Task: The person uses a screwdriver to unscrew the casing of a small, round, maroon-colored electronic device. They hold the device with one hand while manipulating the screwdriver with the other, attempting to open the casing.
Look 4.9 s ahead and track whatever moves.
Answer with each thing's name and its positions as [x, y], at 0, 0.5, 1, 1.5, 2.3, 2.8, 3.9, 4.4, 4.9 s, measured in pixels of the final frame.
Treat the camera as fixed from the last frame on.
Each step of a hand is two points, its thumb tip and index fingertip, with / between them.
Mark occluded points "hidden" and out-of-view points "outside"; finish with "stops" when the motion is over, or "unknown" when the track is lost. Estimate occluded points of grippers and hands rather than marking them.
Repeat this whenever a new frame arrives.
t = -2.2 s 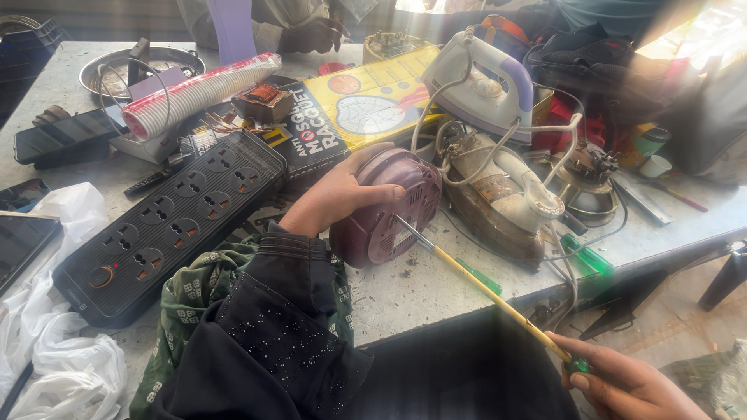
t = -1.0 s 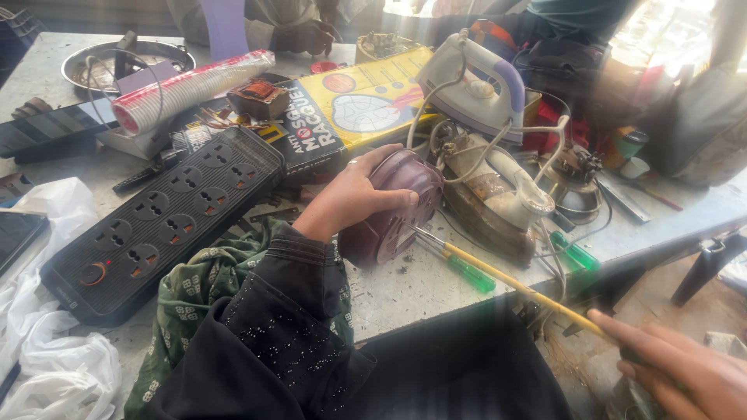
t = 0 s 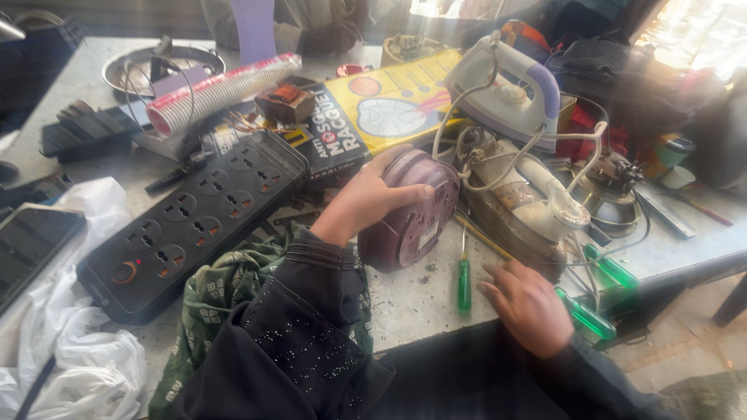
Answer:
short green-handled screwdriver: [463, 266] [497, 249] [487, 248] [486, 247] [485, 253] [484, 251] [480, 257] stops
left hand: [429, 194]/[411, 146] [431, 194]/[413, 145] [436, 204]/[420, 147] [437, 203]/[421, 147] [444, 208]/[427, 148] [445, 207]/[427, 150] [445, 208]/[429, 151] [444, 206]/[426, 150] [441, 202]/[422, 151]
right hand: [482, 289]/[485, 272] [518, 276]/[511, 253] [503, 282]/[490, 256] [503, 277]/[490, 245] [493, 271]/[493, 239] [490, 273]/[491, 247] [480, 276]/[481, 250] [489, 275]/[491, 258] [453, 255]/[458, 235]

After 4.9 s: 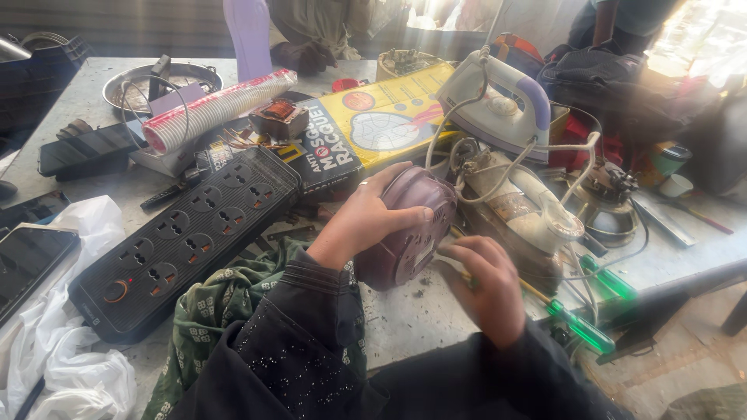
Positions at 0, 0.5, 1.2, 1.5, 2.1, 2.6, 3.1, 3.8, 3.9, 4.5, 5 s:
short green-handled screwdriver: [467, 278] [482, 275] [503, 272] [513, 271] stops
right hand: [441, 271]/[444, 251] [421, 237]/[423, 225] [419, 240]/[428, 228] [424, 240]/[432, 228] [422, 238]/[427, 227] [425, 240]/[433, 228] [424, 238]/[430, 227] [424, 238]/[432, 230] [421, 240]/[431, 228] [426, 237]/[431, 228] [427, 238]/[435, 229]

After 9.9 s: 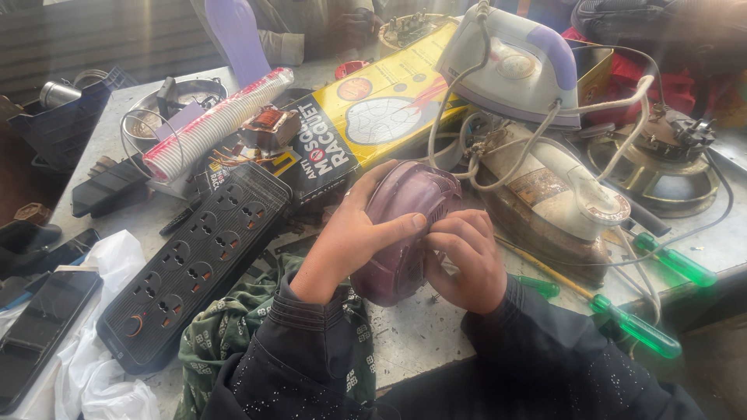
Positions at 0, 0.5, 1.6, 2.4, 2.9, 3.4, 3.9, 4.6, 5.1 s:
short green-handled screwdriver: [518, 281] [518, 281] [518, 281] [518, 281] [518, 281] [518, 281] [518, 281] [518, 281] [501, 274]
left hand: [421, 222]/[394, 162] [420, 221]/[396, 161] [410, 218]/[385, 160] [420, 232]/[394, 166] [418, 237]/[398, 167] [419, 241]/[400, 165] [423, 242]/[406, 167] [410, 222]/[391, 162] [414, 228]/[392, 161]
right hand: [426, 252]/[427, 239] [427, 249]/[424, 237] [669, 83]/[665, 45] [422, 254]/[427, 254] [425, 267]/[430, 253] [428, 256]/[431, 252] [429, 260]/[433, 255] [467, 246]/[470, 238] [497, 279]/[501, 260]

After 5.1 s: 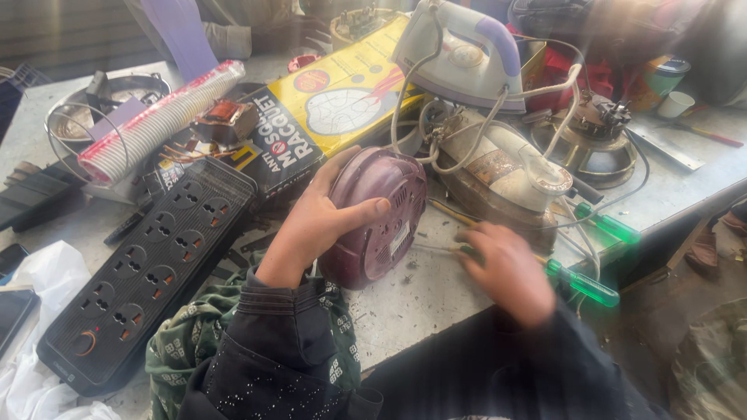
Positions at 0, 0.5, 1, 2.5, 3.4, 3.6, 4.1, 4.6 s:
short green-handled screwdriver: [462, 251] [483, 245] [468, 245] [504, 210] [582, 62] [614, 33] [430, 220] [438, 219]
right hand: [458, 256]/[460, 239] [496, 258]/[490, 242] [482, 258]/[476, 236] [513, 223]/[510, 190] [569, 58]/[568, 28] [593, 23]/[573, 54] [419, 226]/[409, 201] [422, 219]/[415, 196]

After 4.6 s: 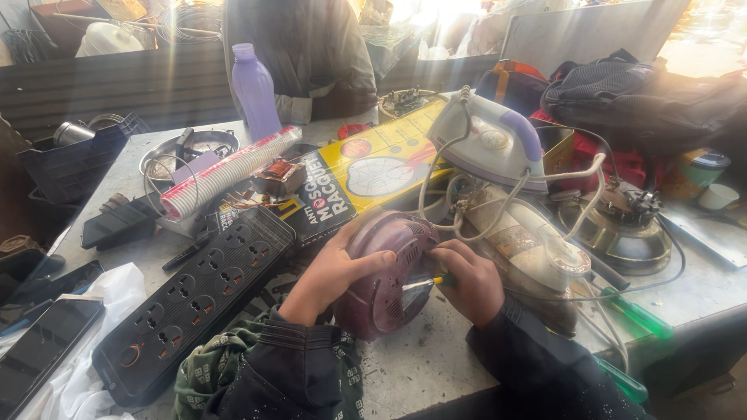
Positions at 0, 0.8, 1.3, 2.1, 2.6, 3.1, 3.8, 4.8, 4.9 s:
short green-handled screwdriver: [444, 280] [435, 287] [432, 288] hidden hidden [557, 331] [472, 321] stops
left hand: [390, 259]/[381, 213] [394, 264]/[383, 212] [393, 264]/[382, 210] [379, 252]/[371, 205] [386, 262]/[384, 209] [381, 254]/[379, 205] [377, 272]/[380, 210] stops
right hand: [438, 277]/[432, 254] [431, 281]/[432, 257] [429, 277]/[430, 256] [620, 295]/[620, 273] outside [544, 329]/[522, 309] [478, 331]/[466, 307] [482, 332]/[465, 312] [485, 332]/[466, 310]

